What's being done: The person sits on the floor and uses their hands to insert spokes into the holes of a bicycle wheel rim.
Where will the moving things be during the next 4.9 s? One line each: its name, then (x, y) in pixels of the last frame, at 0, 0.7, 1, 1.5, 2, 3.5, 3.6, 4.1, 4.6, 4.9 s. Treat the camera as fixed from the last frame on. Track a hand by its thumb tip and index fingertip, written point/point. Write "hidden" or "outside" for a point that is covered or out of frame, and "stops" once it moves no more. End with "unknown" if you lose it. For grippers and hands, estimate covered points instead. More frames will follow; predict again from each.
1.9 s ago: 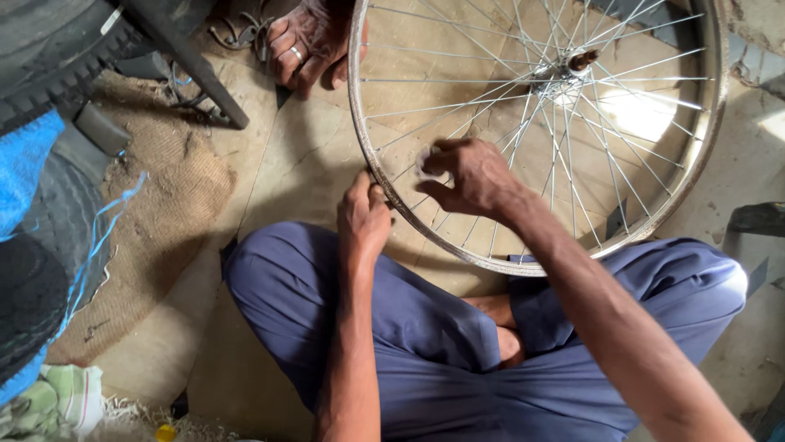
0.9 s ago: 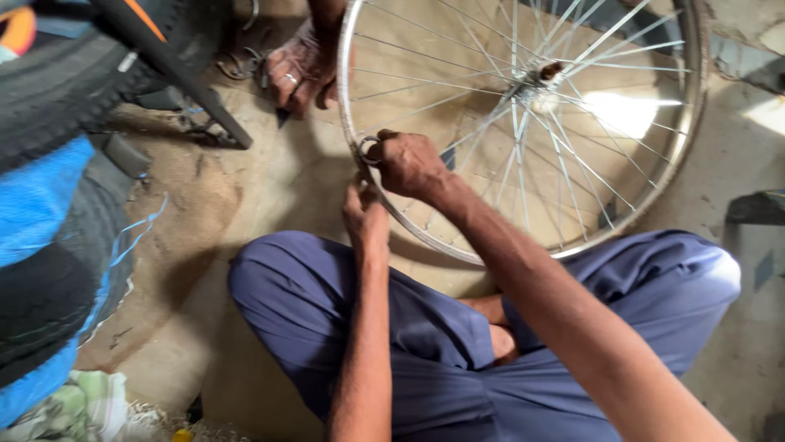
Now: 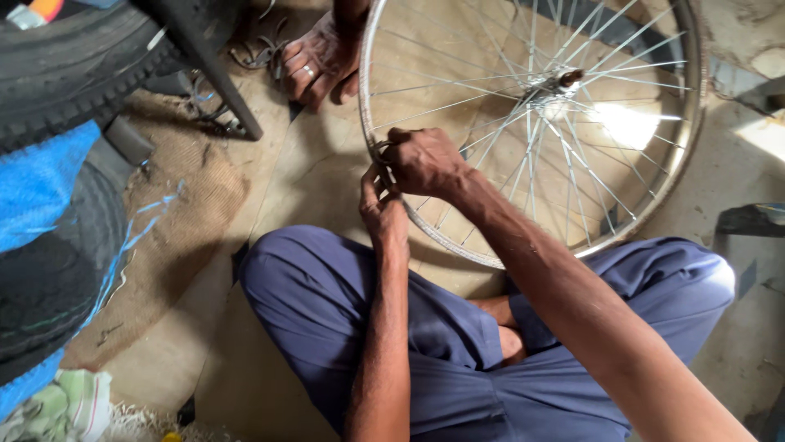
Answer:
spoked metal bicycle wheel: (543, 91) (545, 97) (546, 83) (542, 89) (551, 94) (552, 110) (555, 111) (547, 116) (559, 125) (563, 121)
round metal spoke wrench: (385, 153) (392, 150) (416, 162) (421, 167) (428, 162) (432, 174) (432, 175) (435, 181) (434, 179) (437, 174)
left hand: (395, 183)/(381, 161) (397, 182)/(384, 158) (400, 192)/(389, 172) (383, 187)/(390, 186) (391, 199)/(391, 187) (392, 199)/(392, 192) (396, 205)/(395, 194) (403, 194)/(403, 190) (397, 198)/(397, 186) (399, 195)/(395, 190)
right hand: (392, 179)/(394, 163) (398, 166)/(394, 164) (424, 176)/(413, 171) (430, 176)/(419, 174) (418, 179)/(424, 176) (429, 190)/(430, 186) (431, 192)/(432, 189) (437, 189)/(428, 186) (442, 192)/(439, 189) (443, 190)/(439, 189)

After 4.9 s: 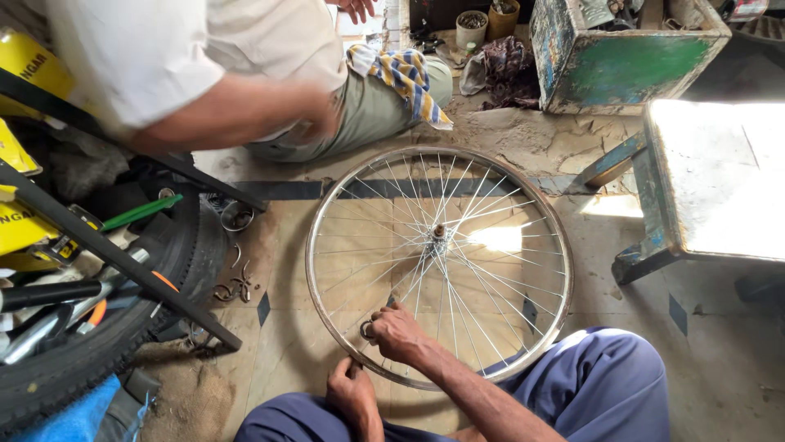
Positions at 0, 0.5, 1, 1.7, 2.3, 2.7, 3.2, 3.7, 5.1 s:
spoked metal bicycle wheel: (438, 252) (436, 254) (420, 249) (431, 250) (435, 254) stops
round metal spoke wrench: (369, 330) (369, 332) (364, 334) (373, 339) (475, 322) (492, 315) stops
left hand: (356, 360)/(352, 357) (355, 366)/(355, 362) (349, 367)/(349, 367) (355, 374)/(353, 367) stops
right hand: (379, 339)/(376, 340) (376, 341)/(376, 341) (375, 343)/(372, 343) (383, 343)/(375, 344) (458, 331)/(462, 323) (475, 317)/(485, 321) (477, 317)/(489, 323) (480, 319)/(484, 319) (474, 323)/(479, 321)

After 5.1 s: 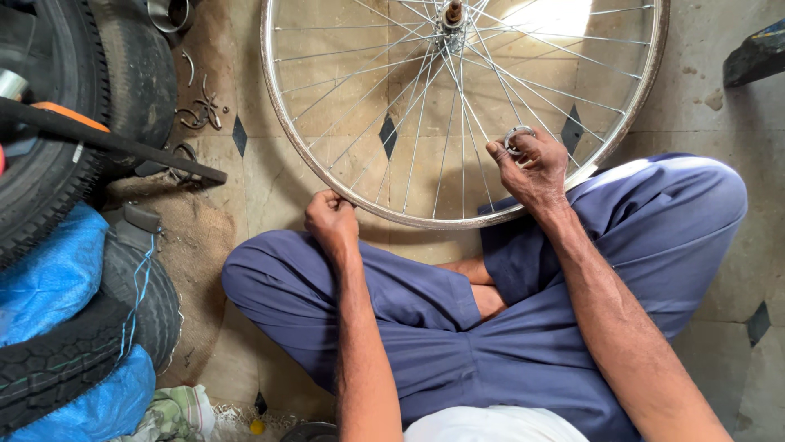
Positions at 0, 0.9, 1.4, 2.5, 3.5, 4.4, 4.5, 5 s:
round metal spoke wrench: (520, 141) (520, 141) (518, 143) (516, 142) (515, 145) (519, 146) (516, 148) (519, 54)
left hand: (345, 198)/(342, 194) (346, 195)/(346, 192) (347, 197)/(345, 192) (347, 192)/(344, 187) (346, 192)/(342, 189) (343, 185)/(341, 181) (337, 184)/(340, 179) (355, 183)/(339, 181)
right hand: (491, 147)/(499, 143) (491, 146)/(500, 142) (490, 149)/(500, 144) (488, 149)/(497, 144) (486, 151)/(496, 146) (492, 153)/(501, 149) (488, 156)/(500, 151) (504, 65)/(513, 47)

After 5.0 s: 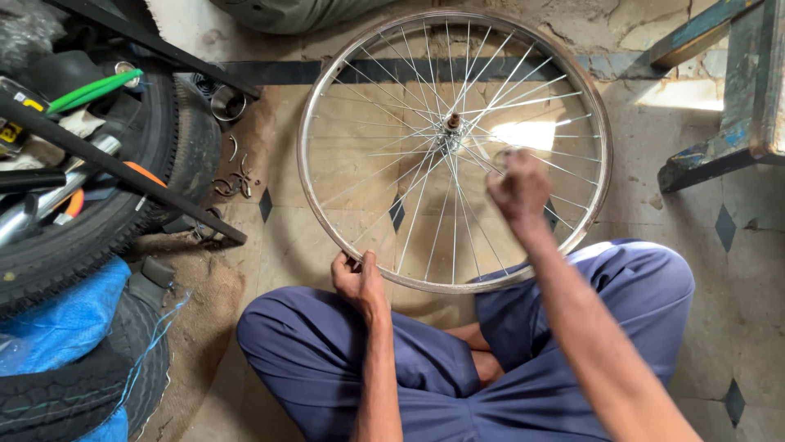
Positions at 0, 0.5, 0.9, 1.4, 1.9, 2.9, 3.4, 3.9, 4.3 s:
spoked metal bicycle wheel: (451, 142) (450, 137) (447, 137) (448, 144) (465, 153) (463, 159) stops
round metal spoke wrench: (505, 161) (515, 169) (392, 223) (526, 262) (501, 276) (487, 291) (501, 283) stops
left hand: (368, 252)/(353, 251) (353, 247)/(352, 242) (357, 247)/(351, 245) (359, 251)/(353, 247) (377, 260)/(376, 255) (358, 249)/(352, 244) (352, 239)/(347, 236) stops
right hand: (494, 168)/(501, 156) (481, 184)/(503, 171) (374, 230)/(373, 224) (506, 261)/(509, 254) (502, 288)/(501, 278) (470, 303)/(482, 297) (483, 288)/(495, 286) (489, 281)/(497, 280) (484, 284)/(499, 289)

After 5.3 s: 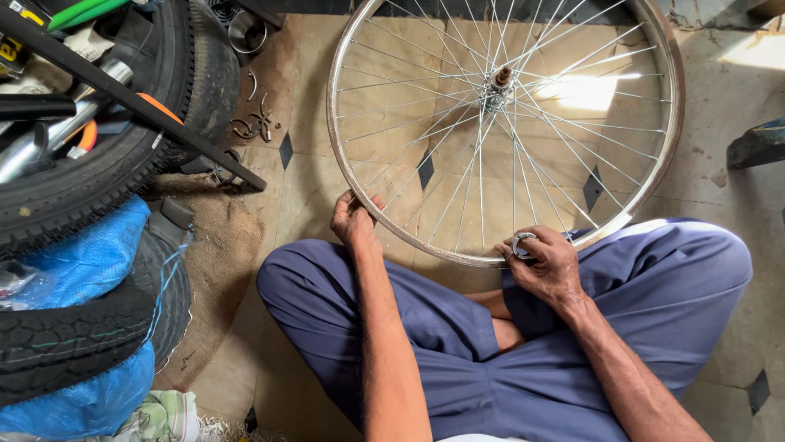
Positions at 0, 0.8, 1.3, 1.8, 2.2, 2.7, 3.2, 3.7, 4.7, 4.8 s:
spoked metal bicycle wheel: (499, 98) (496, 96) (497, 93) (481, 78) (465, 73) (445, 73) (450, 67) (457, 73) stops
round metal spoke wrench: (524, 246) (523, 241) (526, 241) (413, 174) (366, 172) (368, 172) (367, 169) (372, 176) (370, 168) (368, 153)
left hand: (366, 198)/(362, 190) (367, 201)/(364, 193) (369, 200)/(365, 192) (379, 192)/(364, 184) (385, 191)/(365, 180) (384, 190)/(361, 177) (352, 184)/(329, 156) (352, 167)/(350, 164) (349, 171)/(342, 155) (347, 169)/(340, 150)
right hand: (501, 250)/(510, 245) (498, 244)/(507, 239) (500, 245)/(509, 240) (400, 183)/(394, 177) (377, 181)/(368, 178) (381, 184)/(371, 178) (379, 173)/(370, 176) (378, 183)/(370, 184) (376, 182)/(369, 178) (366, 166)/(359, 158)

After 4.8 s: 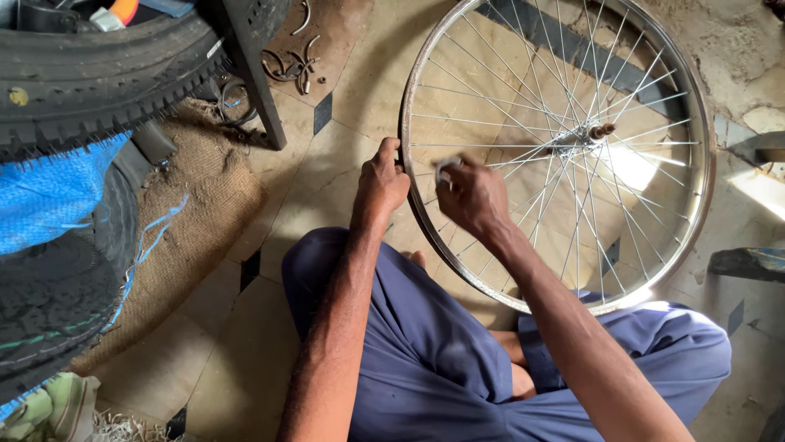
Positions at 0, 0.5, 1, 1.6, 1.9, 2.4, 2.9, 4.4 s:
spoked metal bicycle wheel: (569, 141) (566, 147) (564, 150) (564, 150) (559, 150) (559, 150) (557, 153) (544, 154)
round metal spoke wrench: (446, 171) (412, 135) (414, 140) (425, 136) (441, 192) (424, 196) (420, 197) (454, 227)
right hand: (438, 183)/(433, 170) (414, 148)/(425, 147) (408, 152)/(424, 155) (416, 151)/(422, 141) (444, 206)/(437, 202) (423, 210)/(424, 203) (428, 210)/(422, 207) (458, 237)/(452, 235)

